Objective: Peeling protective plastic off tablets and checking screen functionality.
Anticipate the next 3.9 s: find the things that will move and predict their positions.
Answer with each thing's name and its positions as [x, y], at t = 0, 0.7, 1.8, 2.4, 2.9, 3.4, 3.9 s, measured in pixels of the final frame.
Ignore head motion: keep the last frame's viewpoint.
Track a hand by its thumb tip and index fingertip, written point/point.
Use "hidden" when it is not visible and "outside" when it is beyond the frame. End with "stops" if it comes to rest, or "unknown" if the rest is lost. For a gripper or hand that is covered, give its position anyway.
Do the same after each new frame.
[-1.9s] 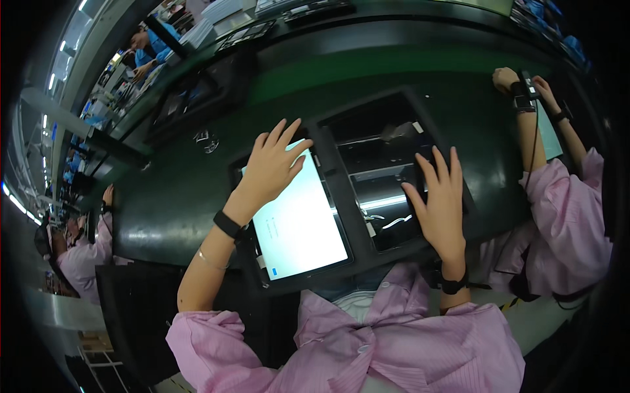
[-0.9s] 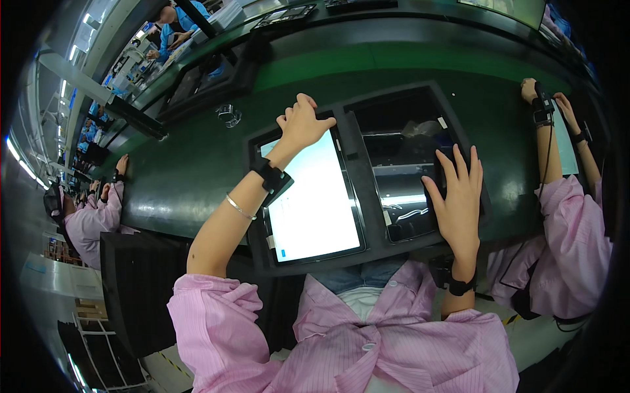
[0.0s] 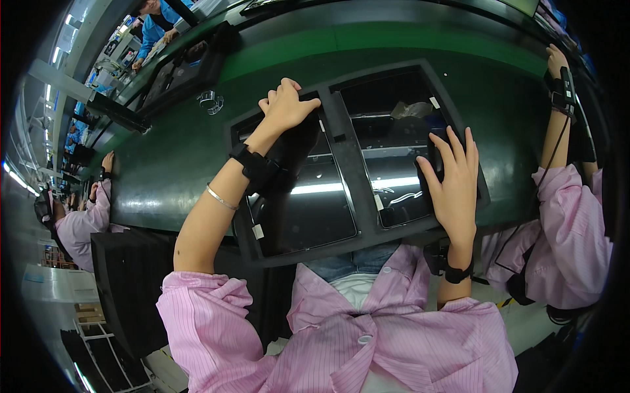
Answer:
dark grey tablet with tape tabs: [298, 187] [298, 187] [278, 221] [325, 178] [335, 187] [347, 186] [340, 187]
left hand: [317, 106]/[294, 91] [267, 229]/[241, 200] [207, 278]/[193, 248] [258, 294]/[231, 223] [278, 299]/[260, 238] [310, 309]/[274, 250] [288, 307]/[269, 249]
right hand: [427, 161]/[440, 138] [333, 199]/[340, 160] [325, 227]/[290, 207] [369, 140]/[368, 143] [374, 156]/[371, 152] [374, 165]/[372, 147] [372, 158]/[370, 157]

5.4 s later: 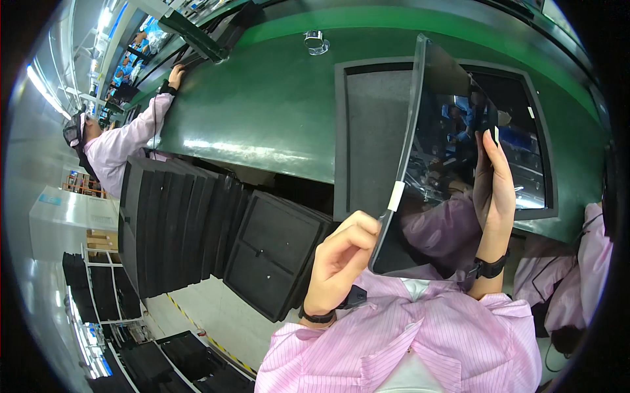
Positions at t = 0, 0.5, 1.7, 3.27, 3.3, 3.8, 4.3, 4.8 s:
dark grey tablet with tape tabs: [440, 167] [428, 181] [427, 183] [428, 184] [429, 184] [438, 209] [434, 244] [541, 300]
clear protective film: hidden hidden hidden hidden hidden hidden [432, 242] [545, 293]
left hand: [375, 257]/[372, 256] [361, 282]/[384, 236] [349, 300]/[384, 249] [359, 289]/[360, 283] [360, 290]/[359, 285] [362, 233]/[363, 229] [305, 145]/[339, 174] [521, 266]/[497, 286]
right hand: [490, 137]/[484, 126] [474, 145]/[472, 123] [472, 145]/[470, 124] [471, 144]/[469, 123] [471, 144]/[469, 123] [486, 186]/[496, 143] [490, 193]/[492, 156] [543, 141]/[514, 170]

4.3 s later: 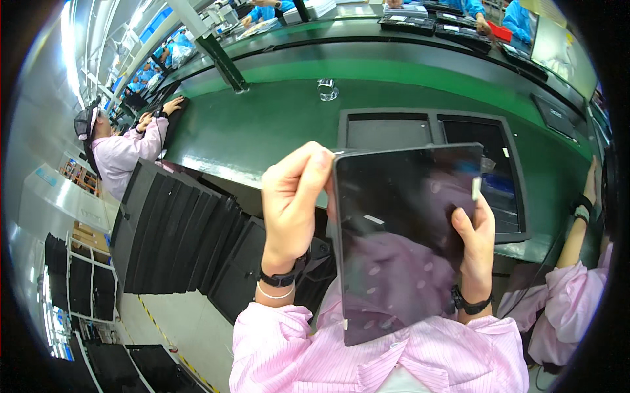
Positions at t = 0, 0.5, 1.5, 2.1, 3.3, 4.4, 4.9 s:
dark grey tablet with tape tabs: [406, 238] [499, 275] [515, 269] [507, 249] [425, 183] [391, 168] [368, 200]
clear protective film: [404, 236] [503, 265] [467, 239] [477, 215] hidden hidden hidden
left hand: [322, 149]/[339, 173] [471, 236]/[457, 262] [398, 223]/[397, 250] [407, 166]/[415, 207] [418, 24]/[435, 99] [374, 216]/[378, 163] [314, 205]/[289, 182]
right hand: [454, 207]/[458, 182] [498, 163]/[469, 184] [519, 166]/[517, 214] [503, 162]/[493, 184] [485, 114]/[455, 119] [414, 170]/[442, 150] [404, 207]/[397, 142]

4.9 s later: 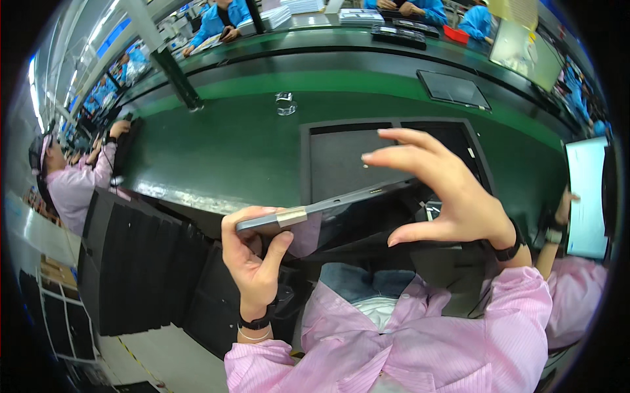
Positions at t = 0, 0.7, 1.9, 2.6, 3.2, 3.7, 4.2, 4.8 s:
dark grey tablet with tape tabs: [340, 216] [403, 190] [383, 201] [383, 201] [383, 201] [383, 201] [383, 201] [396, 211]
black two-slot foam tray: [217, 300] [240, 303] [232, 205] [218, 181] [230, 186] [233, 184] [239, 176] [243, 167]
black tablet in plastic wrap: [453, 89] [453, 89] [424, 82] [393, 45] [238, 112] [257, 120] [253, 125] [253, 125]
left hand: [291, 232]/[264, 210] [224, 344]/[228, 358] [206, 311]/[213, 305] [212, 244]/[205, 245] [244, 234]/[236, 238] [241, 239]/[237, 241] [235, 239]/[219, 244] [343, 257]/[320, 206]
right hand: [387, 224]/[379, 161] [419, 154]/[422, 141] [425, 96]/[422, 76] [423, 66]/[405, 47] [239, 125]/[219, 119] [241, 145]/[242, 138] [355, 167]/[357, 145] [402, 211]/[400, 174]

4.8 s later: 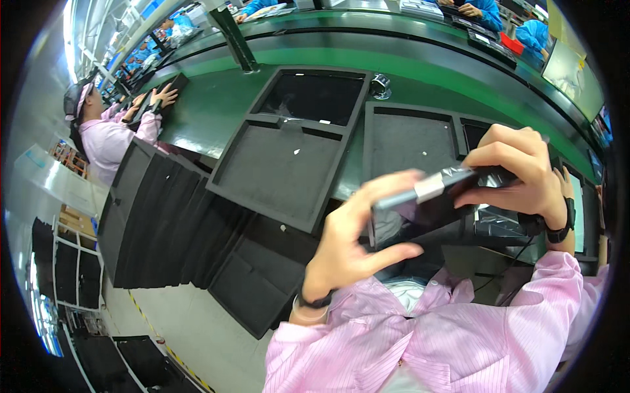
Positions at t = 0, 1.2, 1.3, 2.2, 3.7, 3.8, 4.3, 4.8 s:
dark grey tablet with tape tabs: [443, 201] [405, 184] [439, 163] [445, 191] [430, 216] [429, 217] [427, 220] [425, 233]
left hand: [409, 237]/[394, 181] [384, 174]/[374, 129] [357, 193]/[345, 129] [442, 243]/[436, 189] [408, 275]/[401, 228] [405, 278]/[404, 238] [396, 300]/[410, 267] [399, 307]/[412, 267]
right hand: [468, 198]/[474, 162] [486, 205]/[494, 186] [508, 174]/[501, 165] [483, 183]/[471, 178] [479, 189]/[468, 181] [480, 189]/[470, 181] [481, 193]/[470, 182] [479, 196]/[467, 185]

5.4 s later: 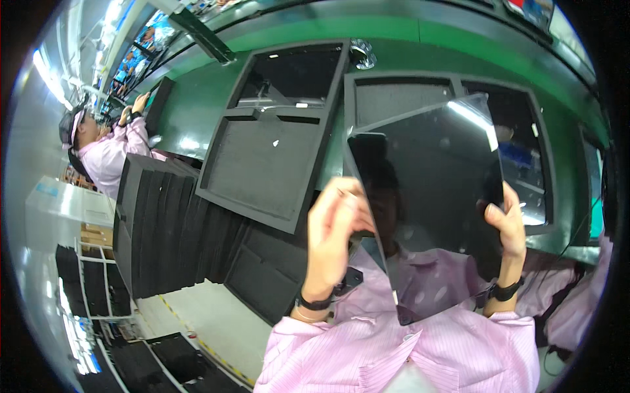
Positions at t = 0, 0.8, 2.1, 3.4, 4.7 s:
dark grey tablet with tape tabs: [431, 206] [535, 319] [515, 197] [518, 225] [565, 256]
clear protective film: hidden [532, 318] [480, 207] hidden hidden
left hand: [355, 197]/[364, 198] [467, 312]/[457, 319] [381, 208]/[382, 233] outside unknown
right hand: [484, 210]/[477, 179] [513, 181]/[483, 263] [471, 162]/[470, 199] [548, 150]/[529, 149] [570, 125]/[543, 137]

